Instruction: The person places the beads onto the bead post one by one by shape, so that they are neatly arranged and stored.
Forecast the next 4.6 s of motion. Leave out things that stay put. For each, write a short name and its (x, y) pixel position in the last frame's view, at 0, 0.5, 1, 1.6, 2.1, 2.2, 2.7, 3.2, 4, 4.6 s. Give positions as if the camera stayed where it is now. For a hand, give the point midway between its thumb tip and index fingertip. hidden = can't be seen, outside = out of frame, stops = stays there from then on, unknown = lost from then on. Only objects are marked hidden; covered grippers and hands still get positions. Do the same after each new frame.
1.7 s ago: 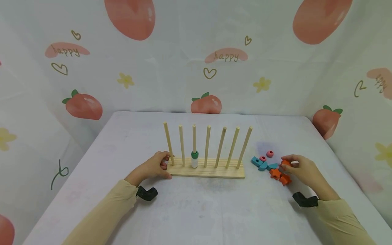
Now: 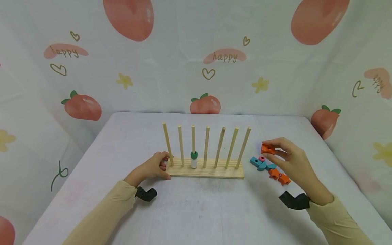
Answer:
orange star-shaped bead: (268, 149) (267, 140) (258, 133) (227, 125) (214, 120) (213, 119) (210, 124) (209, 124) (205, 165) (205, 165)
right hand: (265, 151) (263, 142) (253, 135) (224, 125) (210, 121) (209, 121) (206, 125) (204, 126) (204, 126) (211, 125)

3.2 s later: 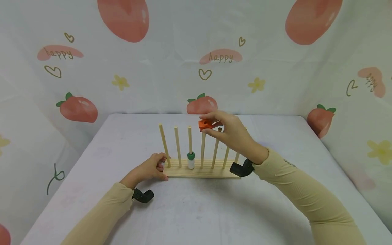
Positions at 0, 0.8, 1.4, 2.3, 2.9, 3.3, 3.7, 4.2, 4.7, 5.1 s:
orange star-shaped bead: (206, 125) (202, 165) stops
orange star-shaped bead: (281, 179) (281, 179) (281, 179) (281, 179) (281, 179) (281, 179) (281, 179) (281, 179) (282, 176) (284, 166)
right hand: (200, 127) (200, 127) (208, 126) (254, 135) (265, 153) (273, 165) (278, 178) (278, 181) (279, 179) (281, 168)

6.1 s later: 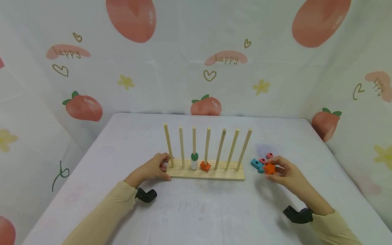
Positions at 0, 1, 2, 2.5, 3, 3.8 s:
orange star-shaped bead: (269, 169) (264, 159) (245, 139) (232, 125) (214, 122) (211, 125)
right hand: (265, 170) (259, 160) (242, 141) (228, 126) (212, 124) (208, 125)

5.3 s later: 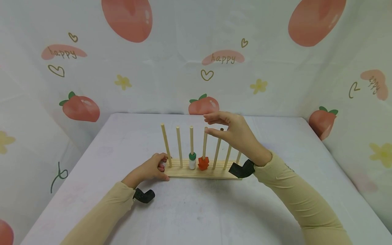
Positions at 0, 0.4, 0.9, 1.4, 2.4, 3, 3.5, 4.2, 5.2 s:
orange star-shaped bead: (272, 174) (272, 174) (272, 174) (272, 174) (272, 174) (272, 174) (272, 174) (274, 175) (269, 156)
right hand: (204, 126) (204, 127) (209, 127) (241, 121) (281, 147) (275, 169) (272, 170) (273, 176) (266, 156)

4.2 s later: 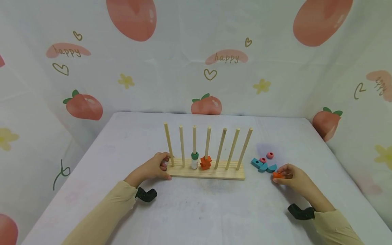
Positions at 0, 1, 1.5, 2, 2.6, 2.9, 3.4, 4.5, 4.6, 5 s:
orange star-shaped bead: (277, 176) (273, 156) (273, 144) (263, 134) (240, 127) (235, 123) (222, 121) (213, 124) stops
right hand: (275, 177) (269, 157) (270, 142) (261, 133) (238, 128) (233, 124) (219, 122) (209, 126) stops

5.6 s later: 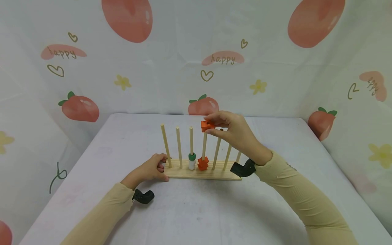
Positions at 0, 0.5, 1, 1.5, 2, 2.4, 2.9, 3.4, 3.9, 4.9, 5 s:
orange star-shaped bead: (208, 126) (207, 126) (203, 157) stops
right hand: (205, 127) (204, 128) (204, 127) (204, 127) (216, 122) (242, 120) (261, 134) (263, 148) (265, 155) (271, 148) (270, 147)

